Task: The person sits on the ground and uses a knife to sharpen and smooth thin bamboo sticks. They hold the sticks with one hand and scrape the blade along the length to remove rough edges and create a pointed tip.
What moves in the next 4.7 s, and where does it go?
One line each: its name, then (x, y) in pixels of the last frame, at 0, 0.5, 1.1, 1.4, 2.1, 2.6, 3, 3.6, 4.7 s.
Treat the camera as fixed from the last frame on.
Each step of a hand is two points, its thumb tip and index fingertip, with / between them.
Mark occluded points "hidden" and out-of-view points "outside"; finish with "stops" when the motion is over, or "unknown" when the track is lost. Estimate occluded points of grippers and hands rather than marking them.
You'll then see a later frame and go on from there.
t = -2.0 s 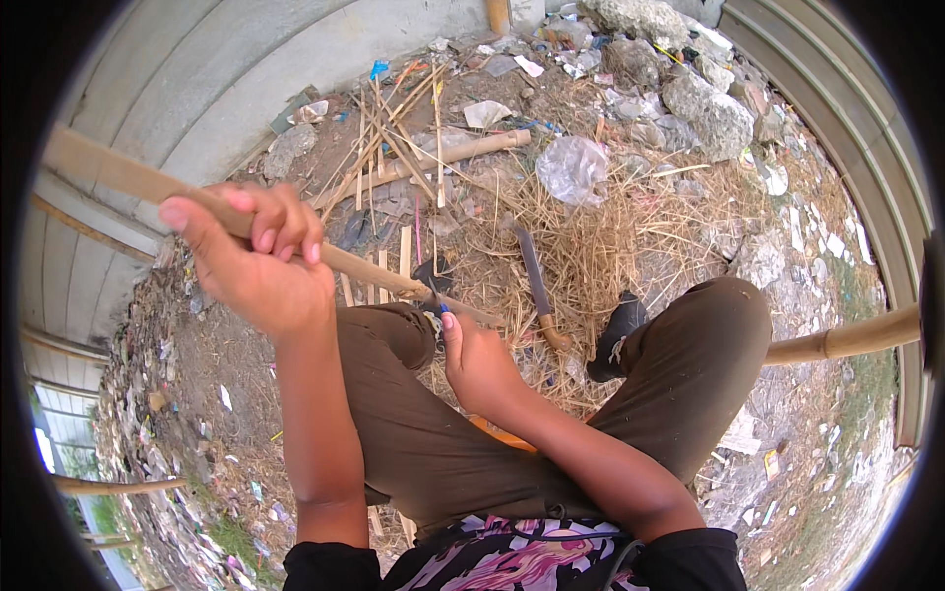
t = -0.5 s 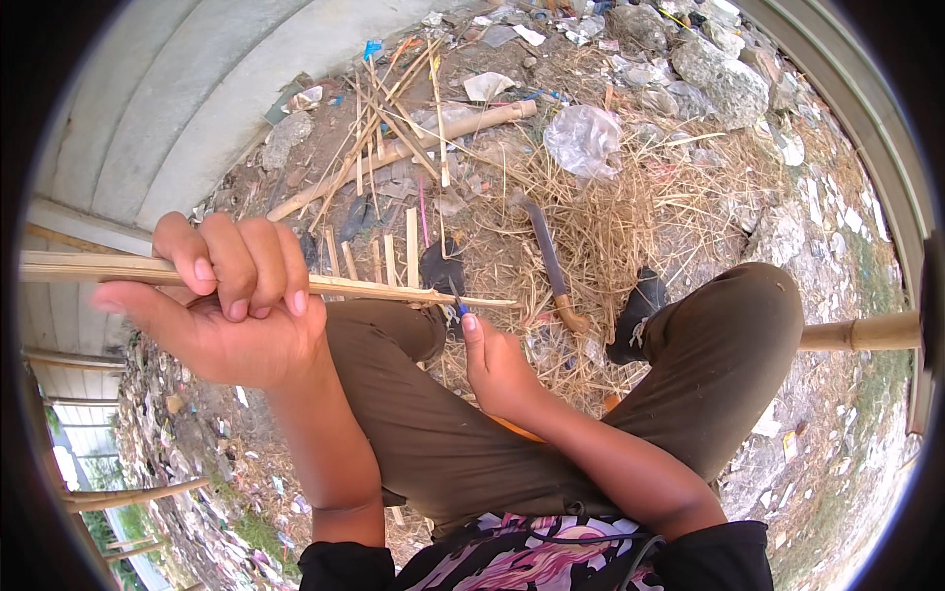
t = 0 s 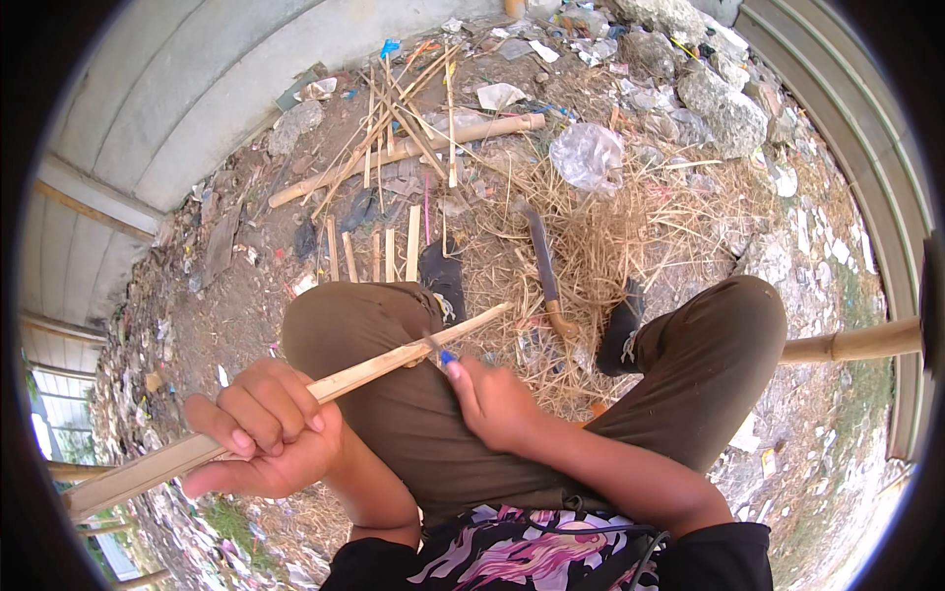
long tapered bamboo strip: (325, 389) (348, 411) (345, 407) (307, 324) (351, 344) (340, 356) (351, 355) (360, 358) (336, 342)
small blue-handled knife: (446, 356) (466, 369) (488, 347) (509, 312) (482, 329) (472, 341) (491, 323) (514, 315) (520, 314)
left hand: (189, 496)/(239, 443) (219, 546)/(260, 490) (204, 503)/(263, 447) (172, 393)/(276, 323) (181, 463)/(265, 401) (177, 452)/(253, 400) (179, 458)/(257, 395) (184, 473)/(267, 410) (158, 428)/(227, 372)
right hand: (458, 365)/(468, 378) (470, 380)/(477, 392) (493, 339)/(500, 360) (508, 326)/(498, 363) (487, 338)/(487, 364) (483, 339)/(485, 364) (496, 329)/(497, 354) (514, 316)/(515, 339) (522, 309)/(513, 334)

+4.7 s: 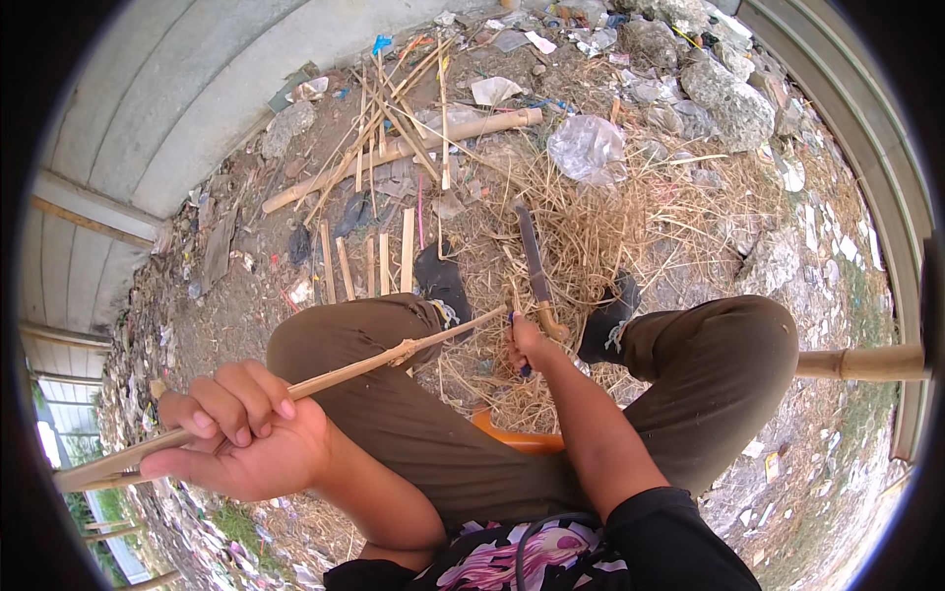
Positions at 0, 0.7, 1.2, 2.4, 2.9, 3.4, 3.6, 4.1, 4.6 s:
long tapered bamboo strip: (304, 389) (301, 389) (292, 398) (313, 401) (301, 398) (317, 405) (311, 401) (308, 401) (304, 399)
small blue-handled knife: (514, 321) (491, 333) (462, 350) (447, 359) (449, 348) (447, 365) (462, 347) (449, 368) (478, 341)
left hand: (151, 479)/(203, 429) (148, 481)/(209, 442) (154, 478)/(212, 437) (156, 488)/(219, 449) (157, 491)/(218, 450) (170, 515)/(234, 469) (165, 507)/(229, 466) (171, 508)/(229, 466) (167, 493)/(227, 447)
right hand: (515, 315)/(508, 341) (510, 335)/(514, 349) (468, 356)/(481, 390) (457, 362)/(459, 383) (456, 359)/(462, 381) (458, 371)/(463, 387) (463, 363)/(470, 380) (454, 378)/(461, 391) (472, 353)/(479, 381)

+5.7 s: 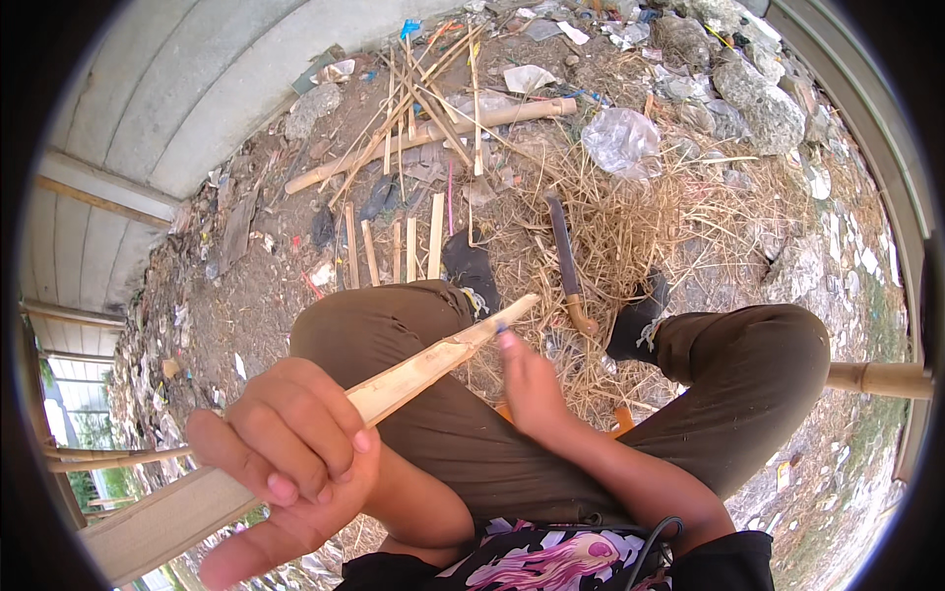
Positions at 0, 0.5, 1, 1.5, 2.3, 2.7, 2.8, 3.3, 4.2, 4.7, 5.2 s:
long tapered bamboo strip: (365, 402) (333, 393) (344, 400) (338, 400) (367, 407) (325, 399) (327, 401) (344, 401) (324, 399) (339, 394) (363, 376)
small blue-handled knife: (502, 329) (472, 368) (478, 364) (487, 340) (528, 325) (483, 352) (484, 338) (504, 324) (510, 313) (522, 310) (526, 307)
left hand: (202, 552)/(275, 491) (158, 448)/(249, 457) (193, 549)/(257, 450) (203, 562)/(246, 429) (200, 552)/(271, 443) (170, 506)/(239, 426) (167, 502)/(242, 429) (175, 518)/(259, 437) (163, 480)/(246, 425) (165, 504)/(247, 429) (161, 501)/(235, 430)
right hand: (509, 343)/(504, 366) (472, 383)/(488, 388) (481, 379)/(489, 390) (493, 355)/(498, 378) (530, 326)/(531, 358) (489, 361)/(491, 381) (494, 346)/(496, 371) (507, 334)/(507, 364) (512, 321)/(515, 350) (525, 314)/(524, 340) (530, 308)/(531, 334)

